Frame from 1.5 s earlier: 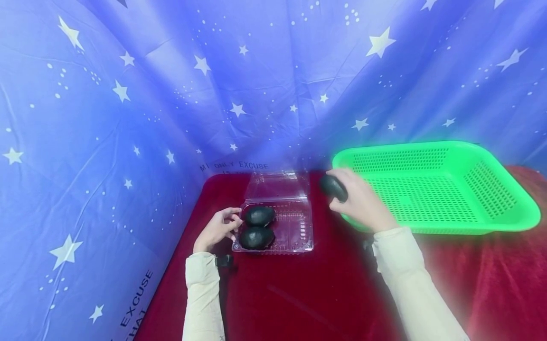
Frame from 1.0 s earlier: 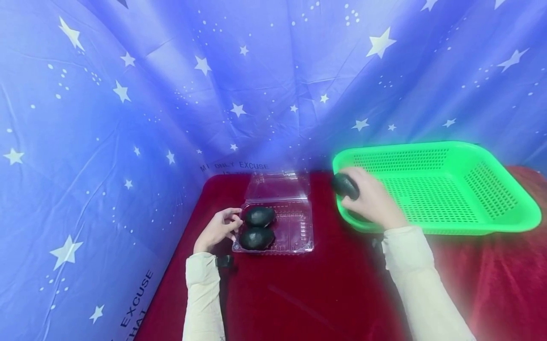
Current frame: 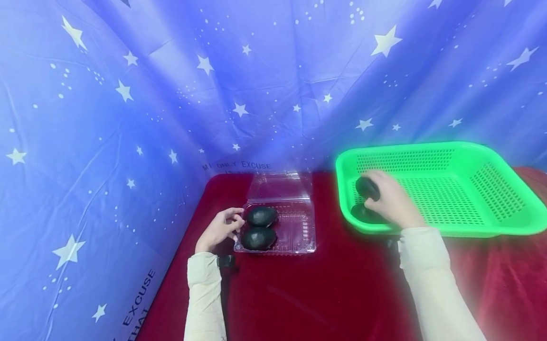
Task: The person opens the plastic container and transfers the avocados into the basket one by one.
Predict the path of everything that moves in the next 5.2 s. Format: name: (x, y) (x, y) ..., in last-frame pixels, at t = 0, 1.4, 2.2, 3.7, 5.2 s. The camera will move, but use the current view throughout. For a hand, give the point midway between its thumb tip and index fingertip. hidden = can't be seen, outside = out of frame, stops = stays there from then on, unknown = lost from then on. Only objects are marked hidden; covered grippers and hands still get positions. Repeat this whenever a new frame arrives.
dark avocado: (368, 189) (377, 196) (381, 199) (385, 203) (385, 203)
right hand: (372, 188) (381, 193) (383, 192) (343, 189) (298, 219)

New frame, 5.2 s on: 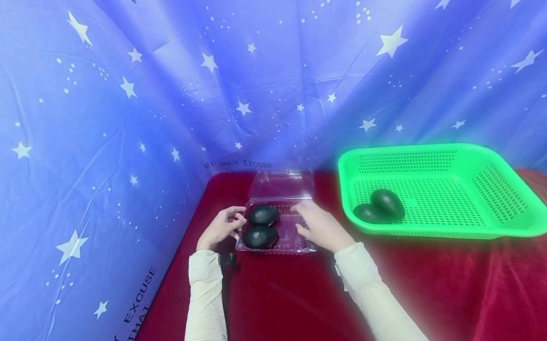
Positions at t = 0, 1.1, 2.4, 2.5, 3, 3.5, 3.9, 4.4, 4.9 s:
dark avocado: (261, 238) (261, 238) (260, 238) (260, 238) (263, 235) (266, 227) (273, 221) (281, 211) (291, 205)
right hand: (300, 219) (270, 232) (265, 238) (265, 239) (268, 236) (271, 228) (277, 222) (286, 212) (296, 205)

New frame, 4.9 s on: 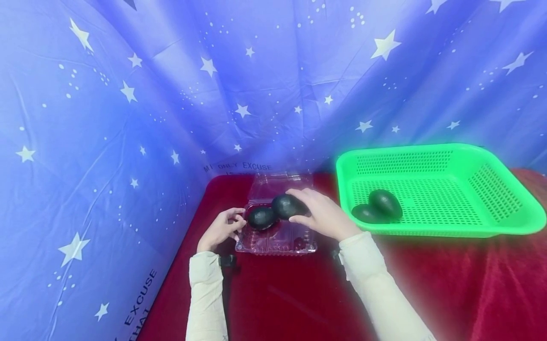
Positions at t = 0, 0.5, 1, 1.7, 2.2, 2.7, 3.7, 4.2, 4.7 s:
dark avocado: (290, 207) (300, 201) (310, 195) (329, 186) (341, 185) (351, 184) (361, 187) stops
right hand: (295, 206) (306, 200) (316, 193) (336, 185) (347, 183) (355, 182) (368, 185) stops

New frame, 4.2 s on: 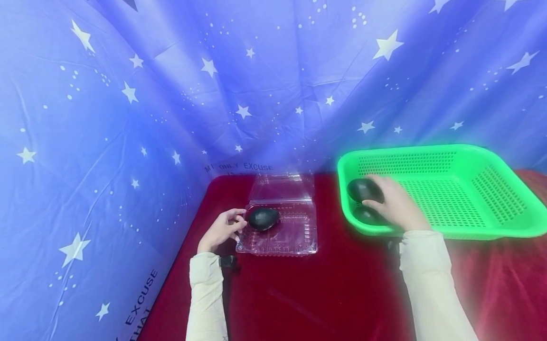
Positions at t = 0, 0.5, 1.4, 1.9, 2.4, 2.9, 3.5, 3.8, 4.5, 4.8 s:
right hand: (371, 189) (371, 190) (371, 193) (371, 191) (351, 187) (322, 193) (295, 208) (288, 211) (276, 219) (273, 221)

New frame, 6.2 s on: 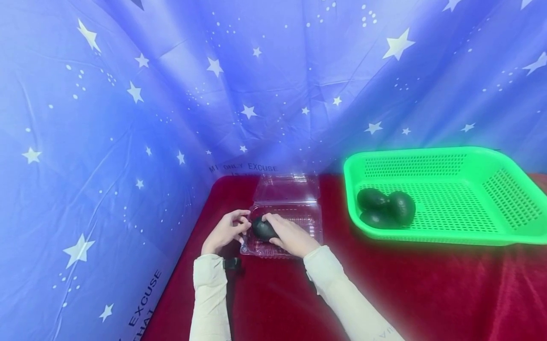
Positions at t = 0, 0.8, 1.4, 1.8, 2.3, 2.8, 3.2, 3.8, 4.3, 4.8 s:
dark avocado: (266, 228) (271, 224) (282, 213) (294, 207) (307, 202) (325, 197) (340, 197) (358, 198) (369, 199) (380, 202)
right hand: (272, 232) (274, 227) (288, 217) (299, 210) (314, 204) (333, 198) (348, 199) (364, 199) (377, 201) (387, 203)

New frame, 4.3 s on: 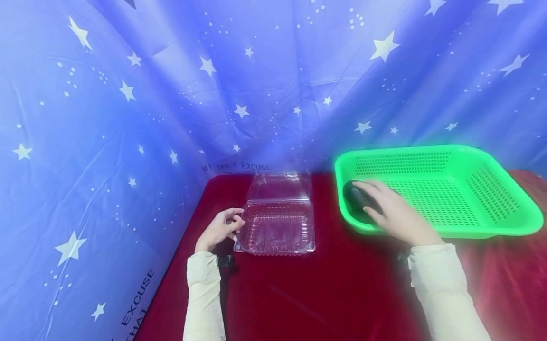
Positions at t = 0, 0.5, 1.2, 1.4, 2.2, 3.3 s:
dark avocado: (359, 195) (369, 199) (380, 200) (383, 200) stops
right hand: (366, 197) (376, 199) (387, 200) stops

